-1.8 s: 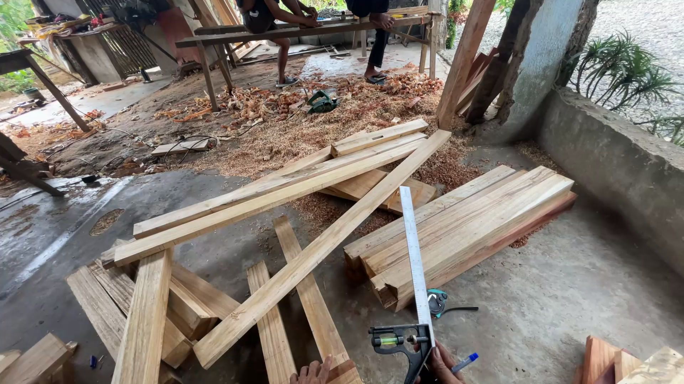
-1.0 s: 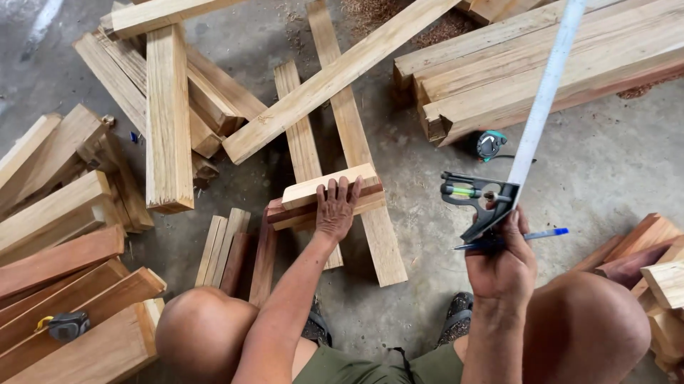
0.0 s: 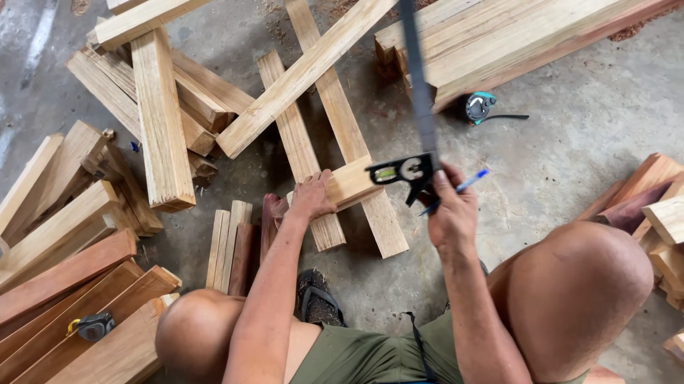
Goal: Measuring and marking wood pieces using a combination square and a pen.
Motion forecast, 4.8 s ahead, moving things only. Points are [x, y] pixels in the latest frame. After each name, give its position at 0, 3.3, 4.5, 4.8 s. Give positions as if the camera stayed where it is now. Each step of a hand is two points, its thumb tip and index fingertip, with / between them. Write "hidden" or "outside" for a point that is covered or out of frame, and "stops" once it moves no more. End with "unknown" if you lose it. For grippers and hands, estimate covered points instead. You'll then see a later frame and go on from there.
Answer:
combination square with black head: [427, 144] [393, 219] stops
blue-capped ballpoint pen: [455, 192] hidden [397, 206] [378, 210]
left hand: [334, 210]/[328, 174] [420, 322]/[442, 343] [323, 203]/[336, 193] [334, 205]/[347, 193]

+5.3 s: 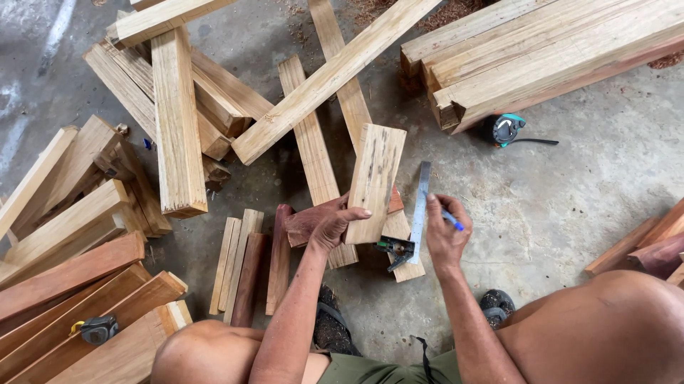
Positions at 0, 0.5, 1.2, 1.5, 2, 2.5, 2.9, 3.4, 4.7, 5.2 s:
combination square with black head: [417, 229] [420, 226] [424, 215] [422, 209] [375, 198] [369, 190] [370, 188] [370, 188] [368, 178] [370, 176]
blue-capped ballpoint pen: [446, 215] [427, 247] [440, 240] [446, 243] [414, 236] [402, 228] [401, 226] [401, 226] [392, 175] [390, 175]
short pale wood block with dark streaks: [375, 183] [348, 179] [342, 195] [342, 198] stops
left hand: [369, 214]/[375, 189] [346, 189]/[349, 184] [364, 209]/[363, 217] [360, 217]/[354, 175] [368, 220]/[360, 186] [373, 218]/[368, 189] [374, 213]/[373, 192] stops
right hand: [435, 198]/[432, 198] [407, 247]/[424, 249] [429, 232]/[428, 229] [435, 231]/[433, 224] [399, 228]/[396, 219] [389, 217]/[385, 211] [390, 215]/[384, 206] [390, 214]/[384, 205] [384, 175]/[383, 169] [389, 179]/[381, 172]

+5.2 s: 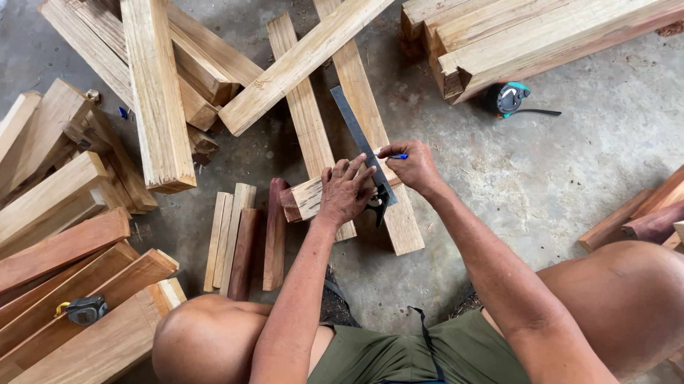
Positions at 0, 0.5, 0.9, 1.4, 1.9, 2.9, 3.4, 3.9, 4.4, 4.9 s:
blue-capped ballpoint pen: [392, 157] [404, 178] [388, 151] [416, 187] [403, 200] [404, 200] [405, 200] [406, 195] [413, 157] [400, 152]
right hand: [391, 161]/[382, 153] [404, 184]/[394, 176] [386, 154]/[377, 146] [406, 188]/[410, 192] [396, 194]/[391, 190] [397, 194]/[394, 183] [398, 193]/[395, 182] [401, 189]/[395, 186] [402, 155]/[406, 152] [396, 157]/[393, 149]

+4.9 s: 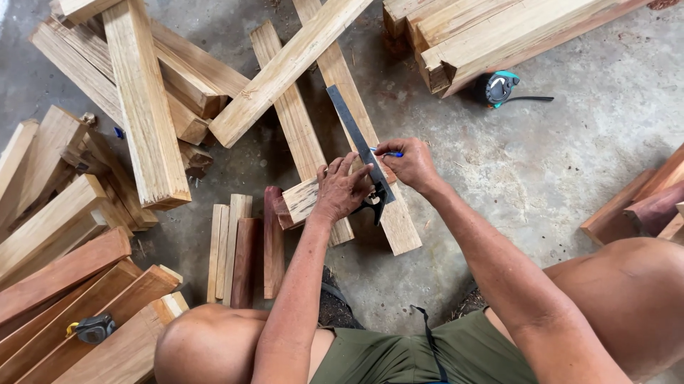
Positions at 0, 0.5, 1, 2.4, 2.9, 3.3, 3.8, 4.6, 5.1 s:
combination square with black head: [367, 156] [367, 156] [367, 156] [282, 188] [300, 197] [293, 193] stops
blue-capped ballpoint pen: [386, 153] [403, 164] [393, 161] [345, 199] [351, 199] [347, 208] stops
left hand: [369, 192]/[371, 168] [373, 190]/[371, 168] [370, 191]/[371, 167] [291, 191]/[299, 179] [311, 205]/[317, 197] [333, 231]/[307, 206] [337, 210]/[326, 186] [335, 204]/[328, 181] [340, 210]/[329, 180]
right hand: [382, 158]/[378, 151] [393, 172]/[391, 166] [386, 166]/[382, 159] [333, 215]/[328, 185] [348, 216]/[339, 192] [344, 224]/[337, 204] [343, 218]/[334, 200] stops

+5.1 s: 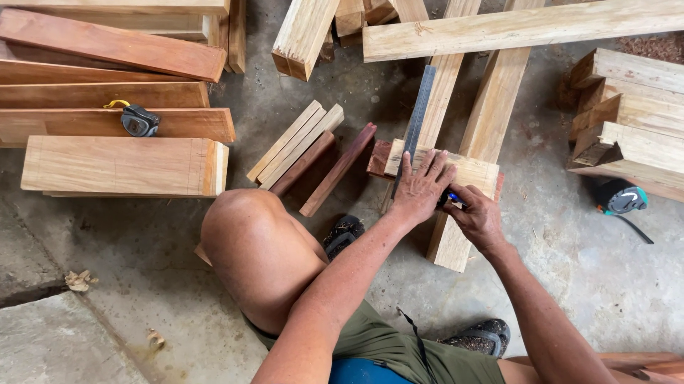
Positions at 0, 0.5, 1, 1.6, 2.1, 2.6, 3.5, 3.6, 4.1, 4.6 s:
blue-capped ballpoint pen: [457, 201] [458, 202] [458, 201] [459, 201] [459, 202] [460, 202] [418, 146] [407, 149] [404, 133] [399, 150]
left hand: [440, 196]/[454, 165] [440, 194]/[455, 164] [442, 191]/[456, 164] [442, 187]/[457, 164] [442, 187]/[457, 164] [444, 190]/[457, 164] [440, 189]/[451, 166] [445, 183]/[451, 162] stops
right hand: [444, 206]/[448, 185] [444, 205]/[447, 185] [444, 205]/[448, 184] [445, 206]/[448, 185] [445, 205]/[448, 186] [446, 204]/[450, 185] [417, 142]/[415, 140] [402, 147]/[405, 141] [397, 133]/[403, 128] [394, 149]/[401, 141]

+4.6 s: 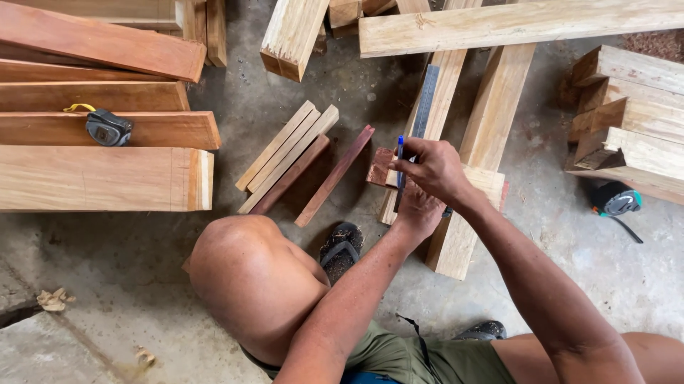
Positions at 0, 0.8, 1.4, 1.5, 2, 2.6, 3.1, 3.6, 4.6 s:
blue-capped ballpoint pen: [400, 162] [467, 204] [451, 214] [451, 214] [451, 213] [452, 212] [435, 162] [394, 157] [405, 129]
left hand: [443, 195]/[453, 170] [437, 197]/[453, 176] [436, 203]/[446, 175] [436, 202]/[446, 175] [433, 199]/[446, 174] [432, 200]/[447, 175] [424, 199]/[445, 176] stops
right hand: [395, 161]/[402, 152] [458, 210]/[460, 196] [439, 218]/[444, 198] [439, 218]/[444, 198] [439, 217]/[444, 197] [440, 216]/[445, 195] [437, 151]/[428, 151] [386, 158]/[400, 155] [398, 129]/[398, 124]

